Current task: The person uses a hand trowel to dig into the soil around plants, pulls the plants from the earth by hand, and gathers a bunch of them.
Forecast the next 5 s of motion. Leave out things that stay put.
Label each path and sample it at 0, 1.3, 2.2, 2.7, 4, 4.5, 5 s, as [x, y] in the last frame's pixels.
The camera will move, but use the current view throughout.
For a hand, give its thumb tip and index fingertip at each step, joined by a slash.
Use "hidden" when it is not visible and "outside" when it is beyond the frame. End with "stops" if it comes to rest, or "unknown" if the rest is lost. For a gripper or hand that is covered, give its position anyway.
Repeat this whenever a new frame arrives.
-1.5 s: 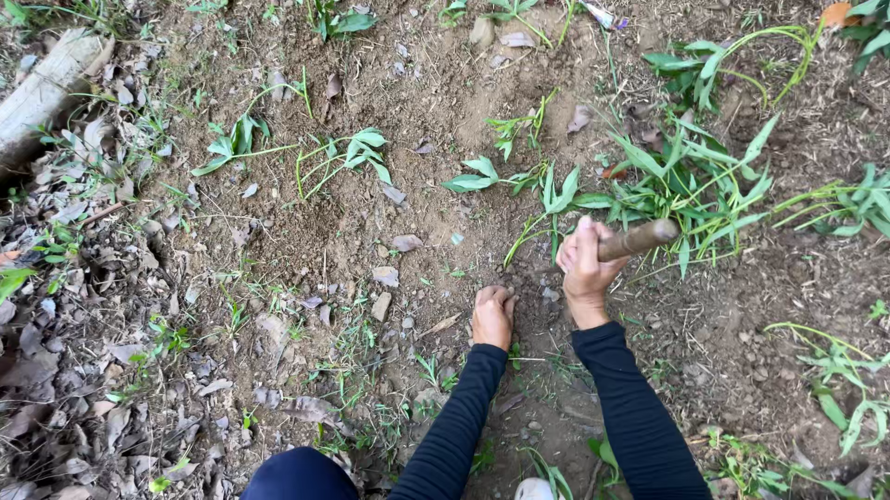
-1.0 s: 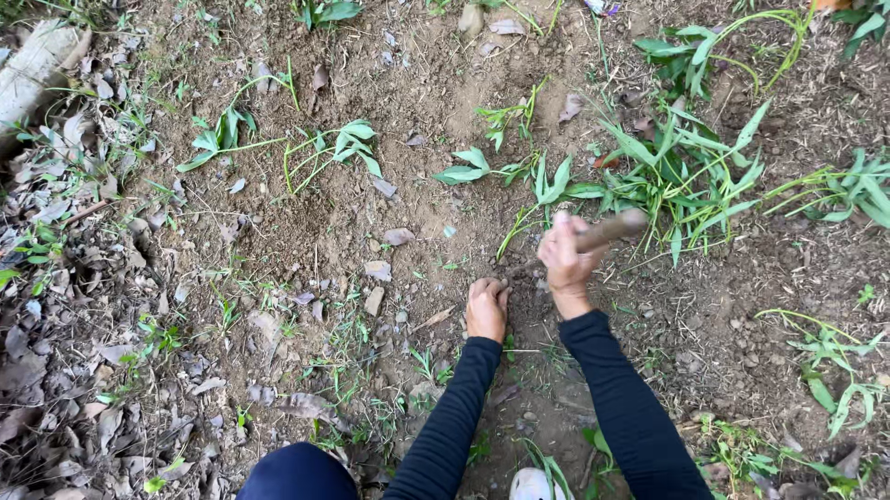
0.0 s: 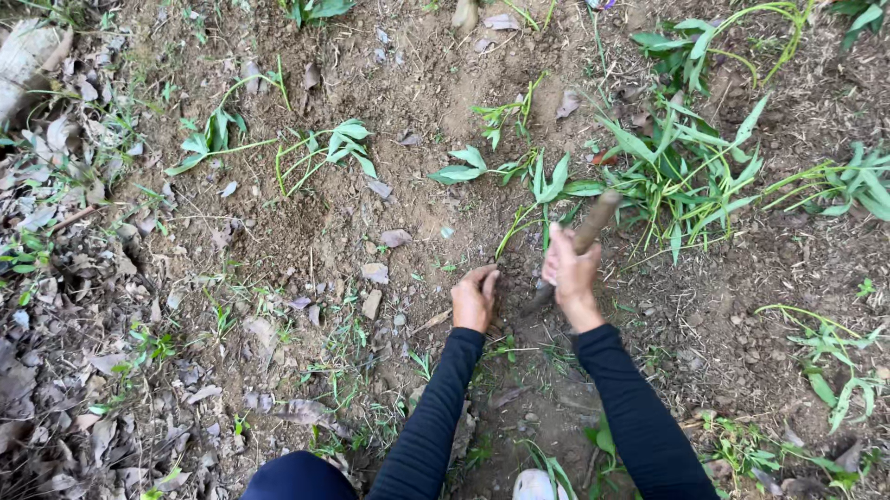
wooden-handled hand trowel: [576, 247] [634, 217] [583, 237] [600, 224] [560, 220] [574, 221] [615, 223]
left hand: [495, 275]/[493, 270] [548, 323]/[549, 317] [488, 295]/[488, 292] [503, 288]/[496, 267] [496, 272]/[491, 263] [508, 273]/[496, 258] [506, 268]/[493, 256]
right hand: [550, 227]/[556, 249] [603, 195]/[604, 220] [560, 212]/[568, 223] [571, 210]/[573, 233] [540, 199]/[545, 216] [550, 202]/[556, 222] [584, 210]/[586, 234]

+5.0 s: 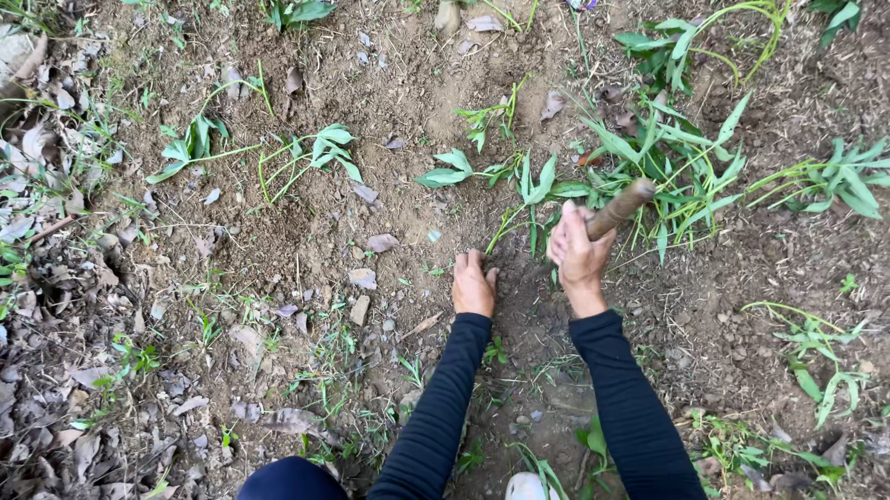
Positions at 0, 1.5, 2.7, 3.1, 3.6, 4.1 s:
wooden-handled hand trowel: [599, 224] [582, 227] [744, 334] [851, 432] [884, 471] outside
left hand: [494, 271]/[481, 258] [497, 285]/[480, 259] [586, 333]/[578, 292] [570, 315]/[576, 285] [563, 309]/[572, 281] [647, 265]/[613, 227]
right hand: [568, 212]/[571, 236] [558, 207]/[562, 228] [773, 300]/[762, 314] [871, 396]/[863, 417] outside outside

